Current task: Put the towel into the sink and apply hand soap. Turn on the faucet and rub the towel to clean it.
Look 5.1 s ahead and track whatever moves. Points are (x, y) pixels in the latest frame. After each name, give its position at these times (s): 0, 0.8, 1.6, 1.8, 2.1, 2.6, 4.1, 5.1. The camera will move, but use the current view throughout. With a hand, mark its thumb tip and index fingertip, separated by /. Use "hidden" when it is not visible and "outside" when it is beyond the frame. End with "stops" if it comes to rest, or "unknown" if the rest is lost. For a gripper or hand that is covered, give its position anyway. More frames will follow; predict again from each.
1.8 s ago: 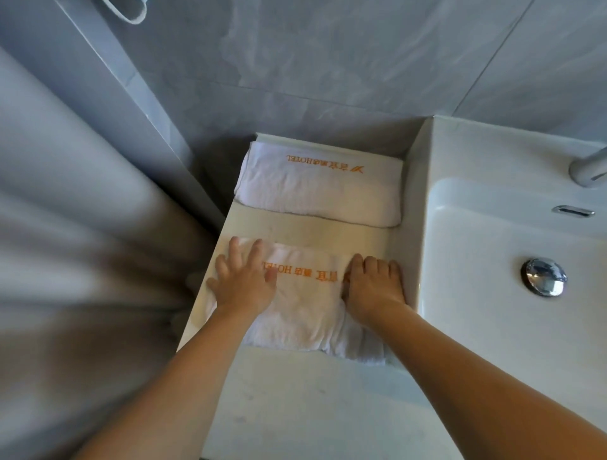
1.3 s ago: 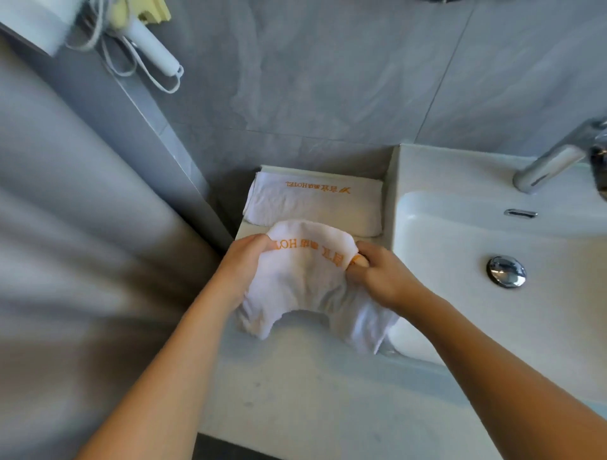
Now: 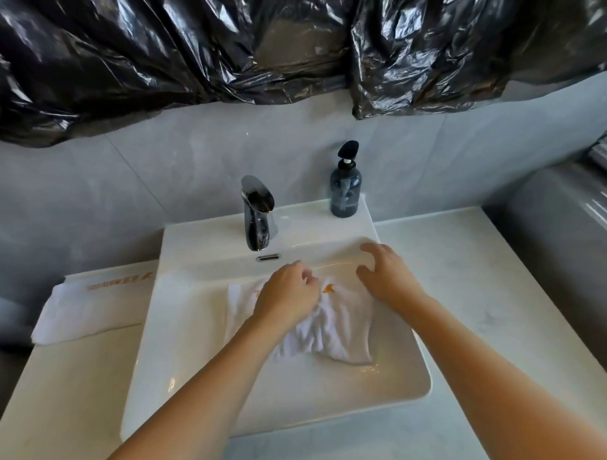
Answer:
dark blue soap pump bottle: (345, 186) (348, 187) (270, 364) (270, 355) (270, 348) (268, 349) (348, 182) (348, 182)
left hand: (309, 274)/(311, 275) (343, 149)/(349, 172) (260, 321)/(276, 347) (268, 306)/(278, 331) (272, 298)/(281, 322) (266, 300)/(275, 319) (306, 194)/(306, 175) (243, 197)/(251, 186)
right hand: (361, 268)/(361, 245) (354, 158)/(350, 182) (266, 326)/(270, 363) (270, 315)/(269, 346) (275, 307)/(274, 336) (274, 306)/(277, 338) (357, 235)/(353, 216) (278, 199)/(274, 212)

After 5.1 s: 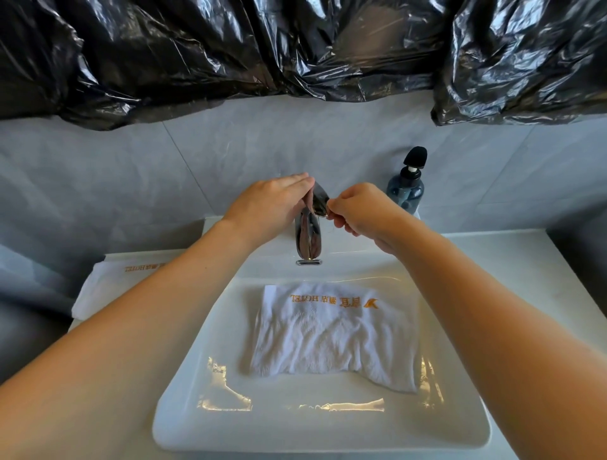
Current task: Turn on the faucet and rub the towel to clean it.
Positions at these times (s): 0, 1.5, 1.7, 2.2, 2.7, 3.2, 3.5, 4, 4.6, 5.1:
white towel with orange lettering: (334, 332) (328, 335) (326, 333) (326, 334) (324, 334) (322, 333) (313, 331) (320, 338) (324, 335) (310, 333)
left hand: (298, 201)/(304, 188) (304, 304)/(303, 310) (299, 298)/(301, 305) (308, 307)/(301, 312) (313, 306)/(305, 317) (304, 318)/(294, 317) (287, 294)/(284, 293) (300, 308)/(299, 324) (311, 311)/(301, 324) (280, 329)/(295, 311)
right hand: (335, 206)/(330, 221) (358, 317)/(357, 315) (356, 305)/(352, 303) (336, 298)/(343, 301) (334, 303)/(333, 312) (333, 309)/(332, 298) (311, 328)/(323, 314) (318, 320)/(324, 329) (319, 312)/(323, 315) (320, 315)/(314, 296)

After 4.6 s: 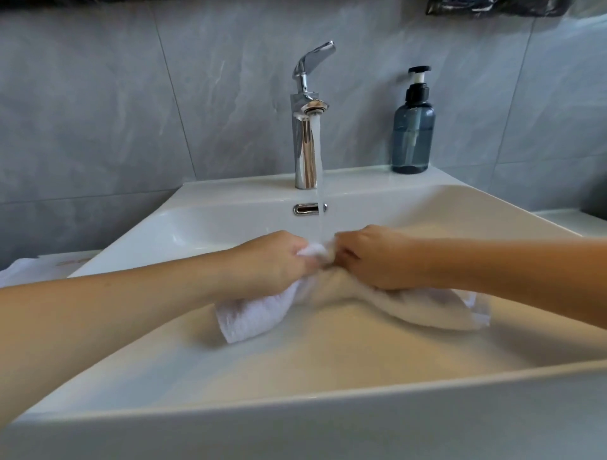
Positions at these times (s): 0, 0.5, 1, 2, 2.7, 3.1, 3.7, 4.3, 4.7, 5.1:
white towel with orange lettering: (340, 289) (322, 218) (336, 268) (327, 278) (336, 269) (327, 223) (308, 288) (310, 297) (302, 286) (295, 283)
left hand: (317, 256)/(303, 274) (272, 198)/(295, 192) (300, 211)/(290, 203) (263, 231)/(281, 228) (312, 259)/(300, 261) (303, 175)/(291, 184) (286, 223)/(280, 233) (306, 245)/(302, 264) (319, 240)/(317, 249) (267, 157)/(269, 178)
right hand: (328, 256)/(336, 261) (333, 198)/(321, 191) (343, 234)/(350, 215) (327, 258)/(353, 258) (344, 208)/(349, 215) (350, 167)/(357, 184) (326, 254)/(334, 257) (325, 239)/(330, 249) (354, 234)/(357, 242) (346, 231)/(352, 240)

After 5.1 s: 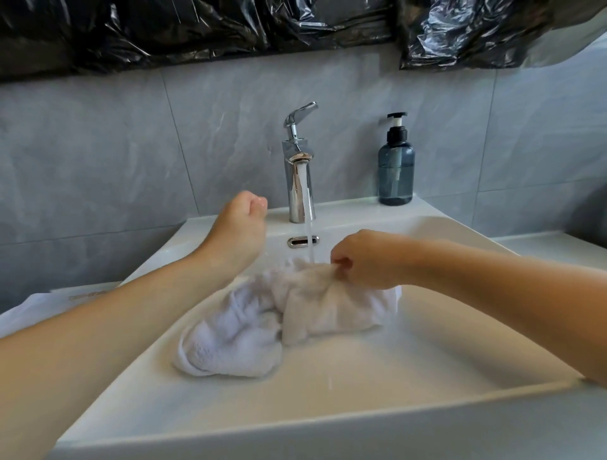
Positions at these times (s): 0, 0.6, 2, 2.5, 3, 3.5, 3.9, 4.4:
white towel with orange lettering: (289, 313) (294, 323) (316, 308) (323, 314) (318, 291) (317, 305) (320, 308) (318, 297)
left hand: (261, 199)/(263, 218) (309, 279)/(299, 290) (287, 277)/(281, 284) (299, 278)/(299, 297) (281, 247)/(272, 243) (274, 288)/(271, 290) (288, 283)/(278, 292) (281, 256)/(272, 270)
right hand: (335, 263)/(341, 271) (336, 281)/(342, 289) (324, 284)/(319, 287) (319, 287)/(323, 298) (339, 263)/(324, 258) (311, 280)/(324, 283) (314, 276)/(326, 288) (320, 272)/(312, 264)

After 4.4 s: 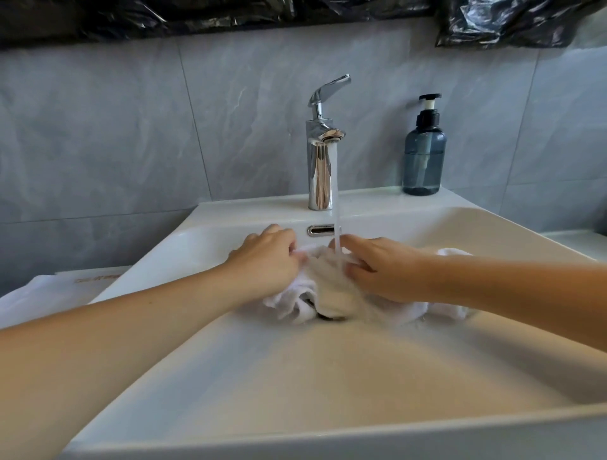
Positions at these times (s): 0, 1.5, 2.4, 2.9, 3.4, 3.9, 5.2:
white towel with orange lettering: (341, 289) (349, 296) (346, 303) (346, 264) (338, 289) (339, 295) (354, 329)
left hand: (301, 245)/(292, 259) (312, 263)/(304, 271) (313, 253)/(305, 244) (293, 219)/(285, 232) (321, 272)/(322, 273) (326, 266)/(313, 284) (338, 310)/(303, 312)
right hand: (344, 262)/(335, 254) (346, 282)/(365, 273) (341, 277)/(350, 249) (387, 228)/(384, 236) (338, 290)/(357, 284) (342, 288)/(358, 282) (361, 286)/(357, 274)

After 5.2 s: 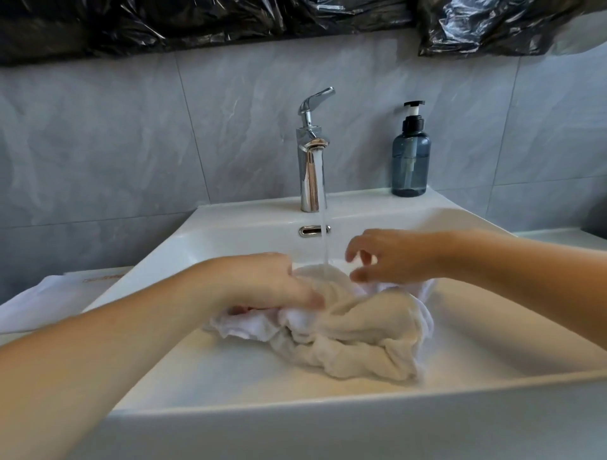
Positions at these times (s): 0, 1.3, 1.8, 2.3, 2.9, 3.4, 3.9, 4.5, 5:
white towel with orange lettering: (337, 322) (347, 327) (345, 302) (355, 321) (346, 318) (325, 291) (334, 302) (328, 302) (343, 320)
left hand: (322, 304)/(291, 307) (309, 266)/(298, 282) (285, 244)/(283, 240) (320, 266)/(309, 269) (300, 259)/(292, 268) (303, 208)/(303, 205) (320, 284)/(309, 287) (296, 265)/(290, 251) (309, 278)/(307, 279)
right hand: (346, 283)/(344, 272) (332, 277)/(338, 284) (354, 264)/(377, 281) (333, 271)/(348, 275) (323, 262)/(333, 267) (327, 230)/(335, 254) (344, 237)/(346, 245) (331, 271)/(338, 252) (341, 281)/(343, 288)

